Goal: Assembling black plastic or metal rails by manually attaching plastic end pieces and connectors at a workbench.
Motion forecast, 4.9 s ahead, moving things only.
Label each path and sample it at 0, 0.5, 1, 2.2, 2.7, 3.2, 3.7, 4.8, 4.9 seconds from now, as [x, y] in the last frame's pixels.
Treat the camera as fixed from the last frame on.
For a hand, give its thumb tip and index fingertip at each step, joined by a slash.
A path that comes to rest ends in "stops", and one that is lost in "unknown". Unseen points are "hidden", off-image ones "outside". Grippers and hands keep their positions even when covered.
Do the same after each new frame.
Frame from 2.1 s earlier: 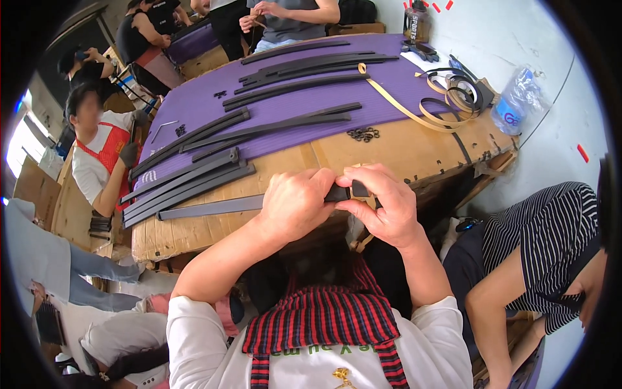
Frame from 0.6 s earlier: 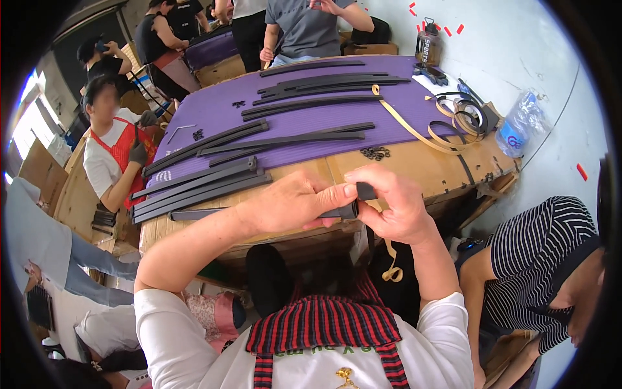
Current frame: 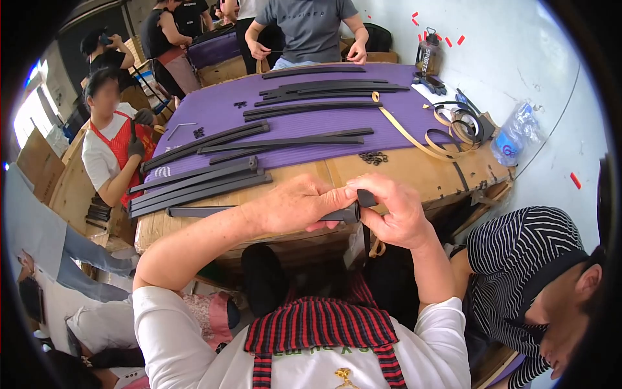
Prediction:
black rail with end caps: [258, 211] [261, 200] [264, 196] [267, 198] [261, 193] [249, 203] [252, 204] [235, 179] [228, 159]
black adhesive strip with tan backing: [368, 202] [374, 180] [371, 170] [373, 173] [379, 166] [394, 183] [398, 187] [376, 169] [369, 173]
left hand: [358, 190]/[329, 226] [352, 172]/[334, 195] [357, 182]/[340, 181] [347, 199]/[322, 191] [344, 195]/[319, 188] [347, 229]/[332, 206] [347, 233]/[336, 216] [274, 186]/[271, 163] [263, 165]/[260, 146]
right hand: [354, 212]/[352, 182] [354, 185]/[362, 170] [362, 158]/[364, 161] [359, 164]/[365, 165] [354, 189]/[369, 151] [372, 216]/[385, 163] [384, 217]/[388, 169] [368, 165]/[370, 160] [359, 170]/[362, 163]

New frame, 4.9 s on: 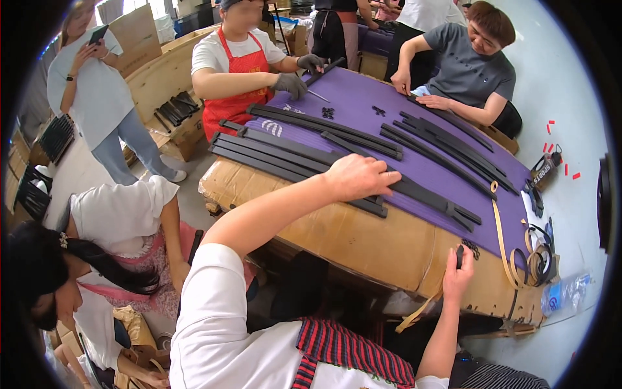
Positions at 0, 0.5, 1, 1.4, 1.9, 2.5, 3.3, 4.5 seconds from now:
black rail with end caps: [352, 163] [327, 125] [327, 131] stops
left hand: [386, 196]/[395, 177] [370, 144]/[373, 133] [360, 147]/[363, 136] [375, 174]/[369, 162] [372, 175]/[366, 165] [362, 172]/[361, 159] [429, 205]/[431, 196] [442, 217]/[442, 207]
right hand: [454, 251]/[459, 246] [454, 259]/[457, 254] [453, 261]/[457, 256] [453, 260]/[457, 257] [455, 260]/[458, 256] [451, 261]/[456, 257] [446, 254]/[451, 252] [453, 262]/[457, 258]

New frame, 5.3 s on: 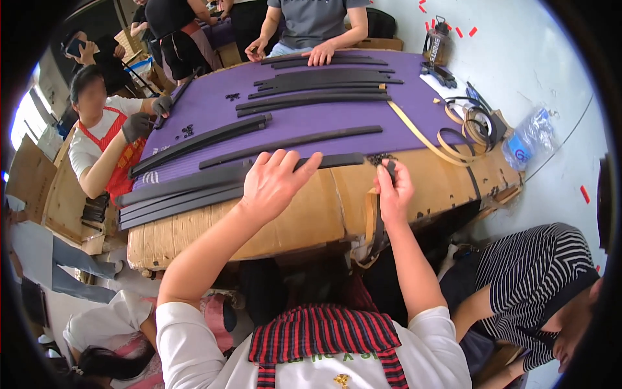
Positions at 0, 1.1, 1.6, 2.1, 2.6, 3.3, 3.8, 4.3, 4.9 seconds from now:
black adhesive strip with tan backing: [390, 175] [362, 185] [365, 187] [357, 185] [353, 182] [358, 184] [356, 189] [382, 184] [381, 191]
plain black rail: [255, 172] [240, 203] [243, 201] [240, 203] [238, 205] [238, 205] [245, 200] [241, 201] [203, 148]
left hand: [291, 176]/[318, 156] [314, 193]/[319, 183] [320, 195]/[323, 185] [313, 194]/[317, 185] [310, 196]/[314, 184] [314, 195]/[303, 188] [306, 190]/[295, 183] [306, 189]/[298, 176] [256, 134]/[250, 125]
right hand: [381, 169]/[383, 164] [358, 183]/[356, 171] [363, 184]/[360, 174] [352, 180]/[353, 171] [349, 180]/[349, 171] [352, 176]/[352, 170] [351, 184]/[352, 178] [370, 180]/[373, 176] [370, 185]/[372, 184]

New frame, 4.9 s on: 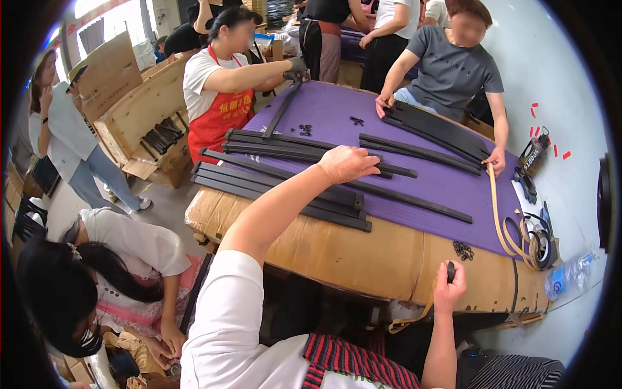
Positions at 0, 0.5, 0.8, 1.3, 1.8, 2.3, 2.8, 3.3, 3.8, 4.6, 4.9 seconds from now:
black rail with end caps: [309, 153] [309, 153] [309, 153] [309, 153] [309, 153] [309, 153] [309, 153] [317, 152] [419, 218] [370, 252] [371, 253]
plain black rail: [326, 158] [318, 157] [316, 164] [309, 151] [324, 190] [306, 144] [314, 141] [314, 141] hidden hidden hidden
left hand: [376, 172]/[374, 161] [366, 169]/[364, 161] [368, 180]/[361, 173] [352, 169]/[350, 160] [376, 214]/[378, 200] [361, 167]/[361, 156] [349, 176]/[347, 165] [346, 171]/[351, 160] [416, 209]/[445, 199] [394, 258]/[405, 247] [397, 256]/[406, 244]
right hand: [444, 265]/[446, 265] [446, 268]/[446, 268] [446, 268]/[448, 267] [442, 269]/[444, 268] [441, 266]/[444, 266] [439, 266]/[442, 265] [439, 266]/[442, 266] [438, 264]/[442, 264] [447, 263]/[449, 262] [450, 271]/[458, 265] [451, 267]/[459, 260]

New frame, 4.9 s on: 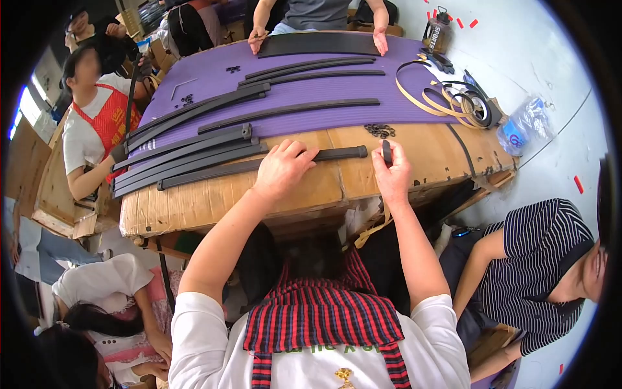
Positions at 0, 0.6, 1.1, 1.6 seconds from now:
black rail with end caps: [260, 165] [264, 148] [228, 167] [241, 157]
left hand: [311, 165]/[314, 149] [311, 151]/[307, 146] [322, 162]/[314, 151] [316, 158]/[312, 147]

